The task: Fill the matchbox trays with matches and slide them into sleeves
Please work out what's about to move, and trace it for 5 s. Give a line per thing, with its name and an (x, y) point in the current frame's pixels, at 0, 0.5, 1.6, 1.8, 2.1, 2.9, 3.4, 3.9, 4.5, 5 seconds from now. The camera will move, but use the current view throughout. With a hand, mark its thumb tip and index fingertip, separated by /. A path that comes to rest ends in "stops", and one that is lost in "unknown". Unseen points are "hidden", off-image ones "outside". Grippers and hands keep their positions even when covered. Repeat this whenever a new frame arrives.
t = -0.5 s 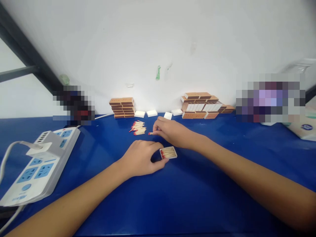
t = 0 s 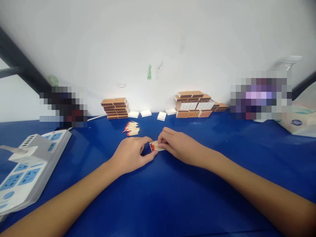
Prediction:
white matchbox tray filled with matches: (157, 146) (157, 145) (159, 146) (159, 146) (159, 146) (153, 134) (153, 134) (152, 137) (153, 152) hidden
orange-brown matchbox sleeve: hidden hidden hidden hidden (218, 108) (205, 92) (166, 128) (159, 134) (157, 147) (157, 148)
left hand: (157, 151)/(152, 146) (156, 151)/(154, 145) (156, 152)/(154, 145) (156, 152)/(154, 145) (156, 151)/(154, 144) (152, 141)/(149, 134) (151, 140)/(149, 132) (156, 145)/(151, 133) (163, 163)/(158, 137) (163, 161)/(159, 136)
right hand: (160, 143)/(163, 146) (160, 143)/(162, 145) (184, 111)/(186, 114) (214, 95)/(215, 97) (217, 103)/(217, 105) (212, 88)/(215, 96) (168, 121)/(173, 130) (166, 127)/(168, 142) (157, 148)/(159, 151) (158, 148)/(159, 149)

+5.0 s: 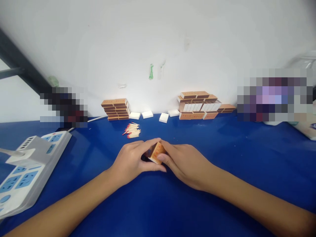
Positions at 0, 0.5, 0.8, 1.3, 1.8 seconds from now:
orange-brown matchbox sleeve: (157, 153) (129, 109) (103, 98) (106, 100) (107, 100)
left hand: (165, 168)/(160, 139) (128, 113)/(126, 105) (100, 97)/(99, 94) (106, 102)/(102, 98) (111, 109)/(102, 102)
right hand: (159, 153)/(160, 153) (165, 138)/(176, 147) stops

